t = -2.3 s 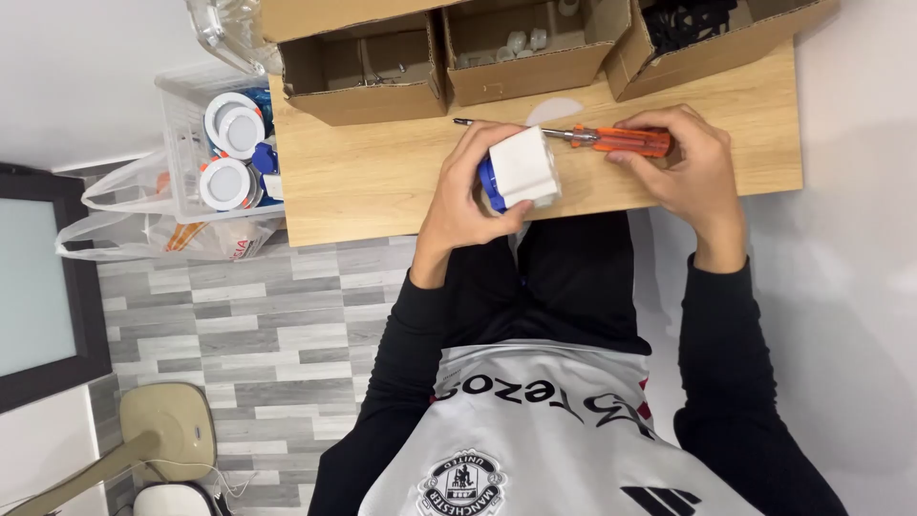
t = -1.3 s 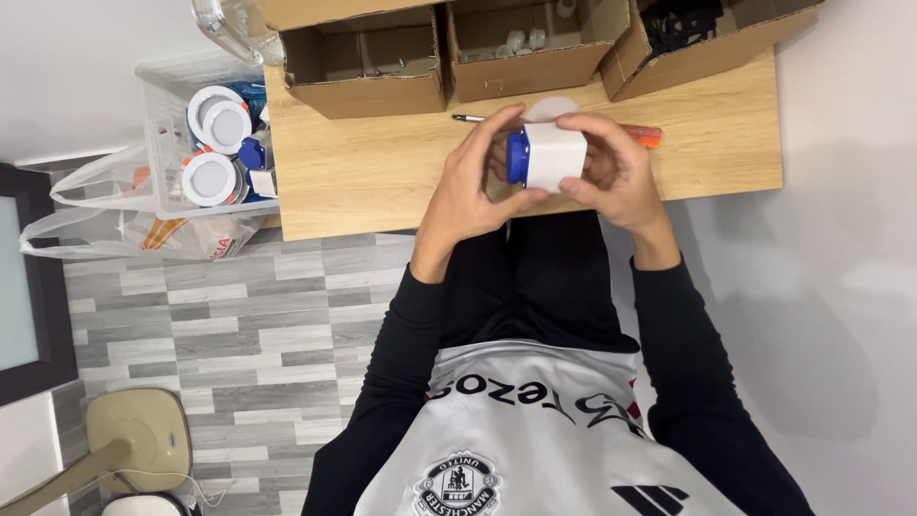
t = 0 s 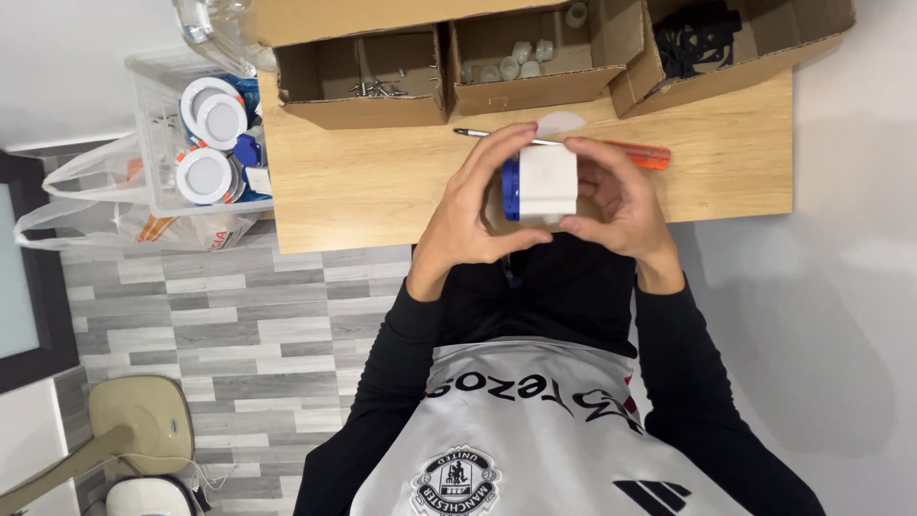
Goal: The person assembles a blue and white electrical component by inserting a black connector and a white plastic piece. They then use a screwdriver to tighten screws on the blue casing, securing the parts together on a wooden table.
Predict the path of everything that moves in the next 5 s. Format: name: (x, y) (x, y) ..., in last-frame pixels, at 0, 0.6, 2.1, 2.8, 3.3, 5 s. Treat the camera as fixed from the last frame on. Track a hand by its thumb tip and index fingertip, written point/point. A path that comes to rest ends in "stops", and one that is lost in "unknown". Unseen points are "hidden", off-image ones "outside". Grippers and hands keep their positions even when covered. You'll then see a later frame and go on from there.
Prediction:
assembled blue and white socket: (542, 183) (548, 179) (540, 189) (524, 186) (465, 184) hidden
left hand: (555, 240)/(534, 134) (550, 234)/(528, 133) (542, 221)/(536, 154) (521, 219)/(529, 147) (434, 231)/(462, 133) (168, 40)/(181, 36)
right hand: (557, 225)/(570, 139) (569, 206)/(578, 140) (543, 224)/(563, 154) (557, 231)/(570, 139) (581, 209)/(565, 151) (551, 184)/(549, 163)

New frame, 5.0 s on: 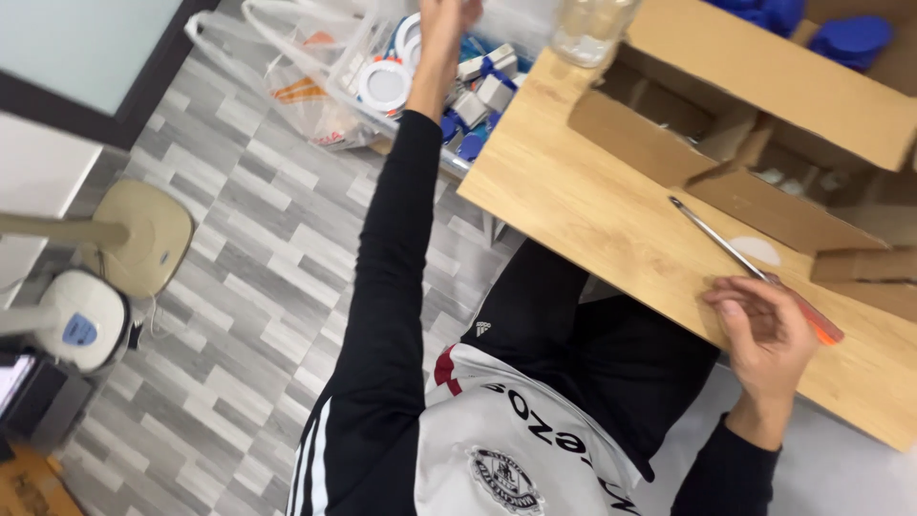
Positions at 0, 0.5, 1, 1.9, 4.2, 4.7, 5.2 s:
blue socket cover with black connector: hidden hidden hidden (836, 33) (698, 310) (700, 300) (700, 300)
black rubber gasket: hidden hidden hidden hidden hidden (762, 331) (721, 318)
right hand: (725, 299)/(735, 283) (712, 304)/(729, 284) (719, 301)/(728, 282) (747, 308)/(753, 292) outside (796, 329)/(785, 327) (723, 331)/(737, 334)

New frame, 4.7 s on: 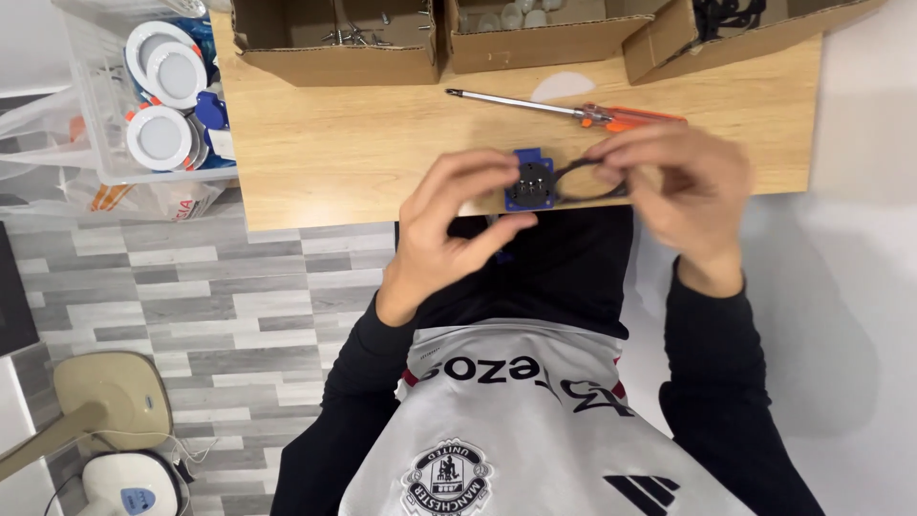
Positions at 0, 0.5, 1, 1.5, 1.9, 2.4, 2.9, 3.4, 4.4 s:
blue socket cover with black connector: (530, 182) (530, 182) (531, 175) (531, 176) (529, 177) (530, 177) (530, 176) (532, 181) (533, 259)
black rubber gasket: (589, 179) (543, 194) (534, 177) (530, 173) (528, 174) (529, 174) (529, 173) (532, 179) (534, 265)
left hand: (533, 218)/(513, 172) (512, 199)/(522, 202) (517, 190)/(523, 194) (510, 182)/(521, 190) (510, 185)/(522, 191) (512, 189)/(520, 196) (509, 191)/(517, 186) (530, 216)/(518, 193) (554, 284)/(535, 244)
right hand: (617, 158)/(606, 162) (563, 197)/(571, 196) (557, 188)/(557, 194) (552, 185)/(551, 191) (550, 183)/(550, 191) (544, 183)/(547, 182) (553, 188)/(552, 194) (554, 199)/(551, 197) (566, 240)/(567, 241)

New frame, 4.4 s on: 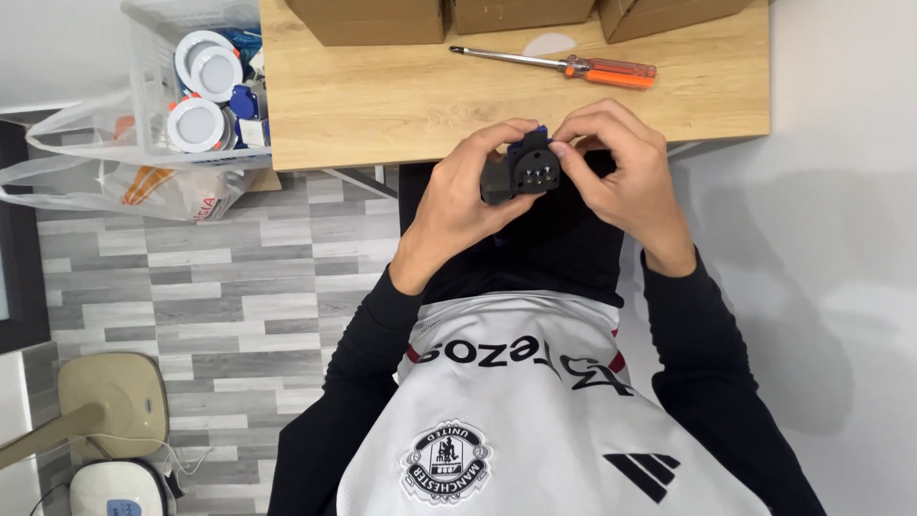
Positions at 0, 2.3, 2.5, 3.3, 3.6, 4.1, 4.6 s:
blue socket cover with black connector: (527, 168) (449, 61) (452, 66) (494, 58) (511, 84) (510, 89) (520, 92)
black rubber gasket: (527, 163) (449, 65) (452, 71) hidden hidden hidden hidden
white plastic housing: hidden hidden outside (487, 104) (507, 91) (505, 98) (506, 73)
left hand: (546, 186)/(527, 130) (473, 93)/(445, 28) (467, 96)/(447, 30) (508, 100)/(502, 44) (524, 111)/(521, 58) (520, 128)/(522, 69) (525, 133)/(513, 41)

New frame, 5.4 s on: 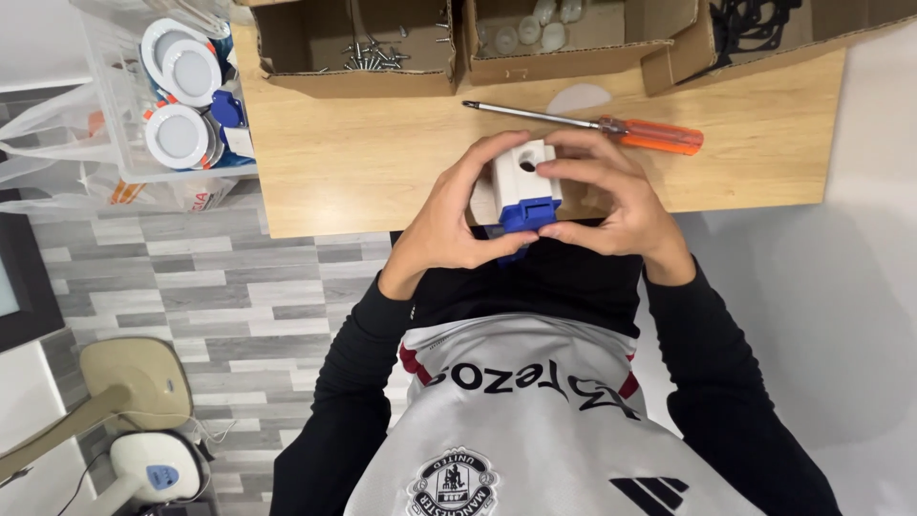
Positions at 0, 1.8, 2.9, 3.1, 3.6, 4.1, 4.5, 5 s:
orange-handled screwdriver: (608, 128) (608, 128) (608, 128) (608, 128) (608, 128) (608, 128) (604, 135) (657, 158)
blue socket cover with black connector: (529, 218) (500, 214) (509, 218) (511, 220) (528, 233) (540, 237) (532, 202) (523, 198)
white plastic housing: (523, 175) (499, 166) (507, 173) (510, 174) (523, 187) (530, 193) (510, 175) (500, 190)
left hand: (540, 242)/(526, 132) (508, 234)/(483, 142) (513, 240)/(491, 146) (517, 247)/(496, 149) (535, 262)/(506, 157) (545, 257)/(516, 164) (534, 218)/(509, 153) (524, 216)/(489, 165)

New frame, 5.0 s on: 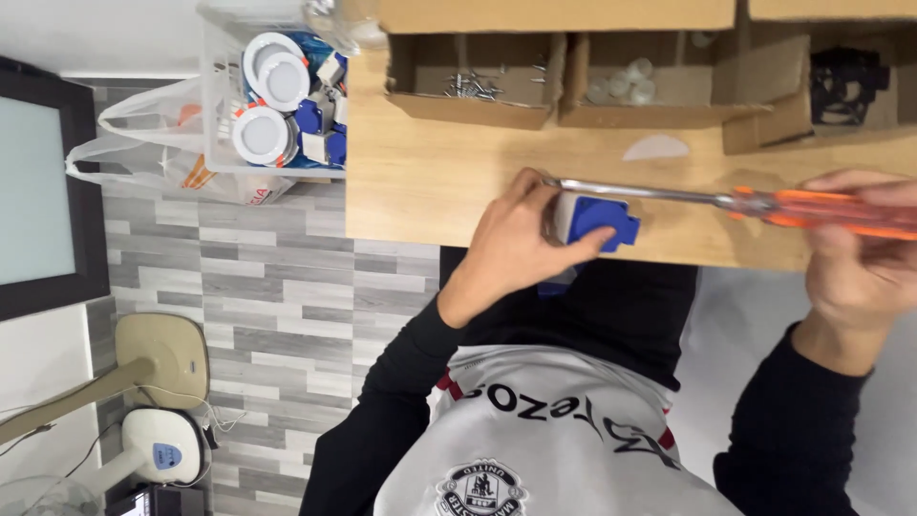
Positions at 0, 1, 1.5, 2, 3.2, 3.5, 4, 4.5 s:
orange-handled screwdriver: (742, 204) (615, 69) (808, 225) (759, 362) (757, 313) (766, 280) (832, 283) (811, 244)
blue socket cover with black connector: (602, 225) (588, 202) (584, 224) stops
white plastic housing: (572, 216) (573, 206) (572, 223) (572, 223) (572, 223) (572, 223) (572, 223) (581, 236)
small metal screw: hidden hidden (561, 135) (555, 280) (552, 308) (564, 297) (610, 295) (622, 251)
left hand: (606, 241)/(571, 191) (592, 238)/(552, 155) (515, 223)/(503, 191) (557, 272)/(555, 260) (546, 318)/(540, 323) (559, 306)/(556, 314) (570, 274)/(590, 230) (591, 248)/(607, 225)
right hand: (815, 213)/(849, 195) (685, 113)/(742, 44) outside/(876, 235) (868, 420)/outside (844, 322)/outside (853, 271)/(854, 250) outside/(871, 244) (909, 319)/(833, 201)

